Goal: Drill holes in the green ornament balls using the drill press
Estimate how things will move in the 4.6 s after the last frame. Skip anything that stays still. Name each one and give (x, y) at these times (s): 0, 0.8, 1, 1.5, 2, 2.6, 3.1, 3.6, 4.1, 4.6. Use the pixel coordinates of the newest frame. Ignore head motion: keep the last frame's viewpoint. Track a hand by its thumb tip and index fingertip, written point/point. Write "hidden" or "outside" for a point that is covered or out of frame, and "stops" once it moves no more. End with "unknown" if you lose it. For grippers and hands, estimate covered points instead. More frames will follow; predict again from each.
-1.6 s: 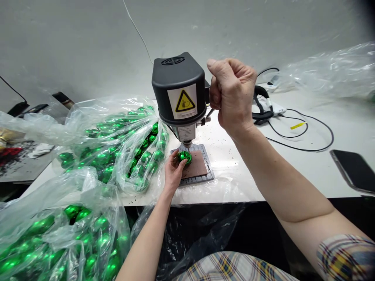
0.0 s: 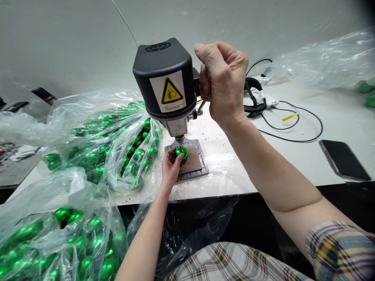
shiny green ornament ball: (181, 153) (184, 156) (184, 156) (183, 156) (194, 198) hidden hidden hidden hidden hidden
shiny green ornament ball: hidden hidden hidden hidden hidden (135, 146) (160, 150) (180, 155) (183, 155) (183, 156)
drill press feed lever: (203, 105) (198, 115) (199, 117) (200, 122) (199, 107) (198, 105) (198, 104) (200, 105) (200, 107) (201, 117)
left hand: (183, 153)/(176, 149) (190, 159)/(180, 151) (190, 159)/(180, 150) (189, 159)/(180, 151) (203, 202)/(194, 188) (144, 147)/(140, 142) (151, 149)/(149, 140) (184, 158)/(178, 147) (188, 159)/(180, 150) (189, 159)/(180, 151)
right hand: (192, 43)/(218, 75) (202, 90)/(219, 122) (205, 108)/(224, 133) (202, 133)/(224, 147) (193, 52)/(214, 79) (193, 52)/(213, 84) (194, 46)/(212, 83) (196, 51)/(217, 86) (192, 48)/(219, 92) (206, 118)/(225, 138)

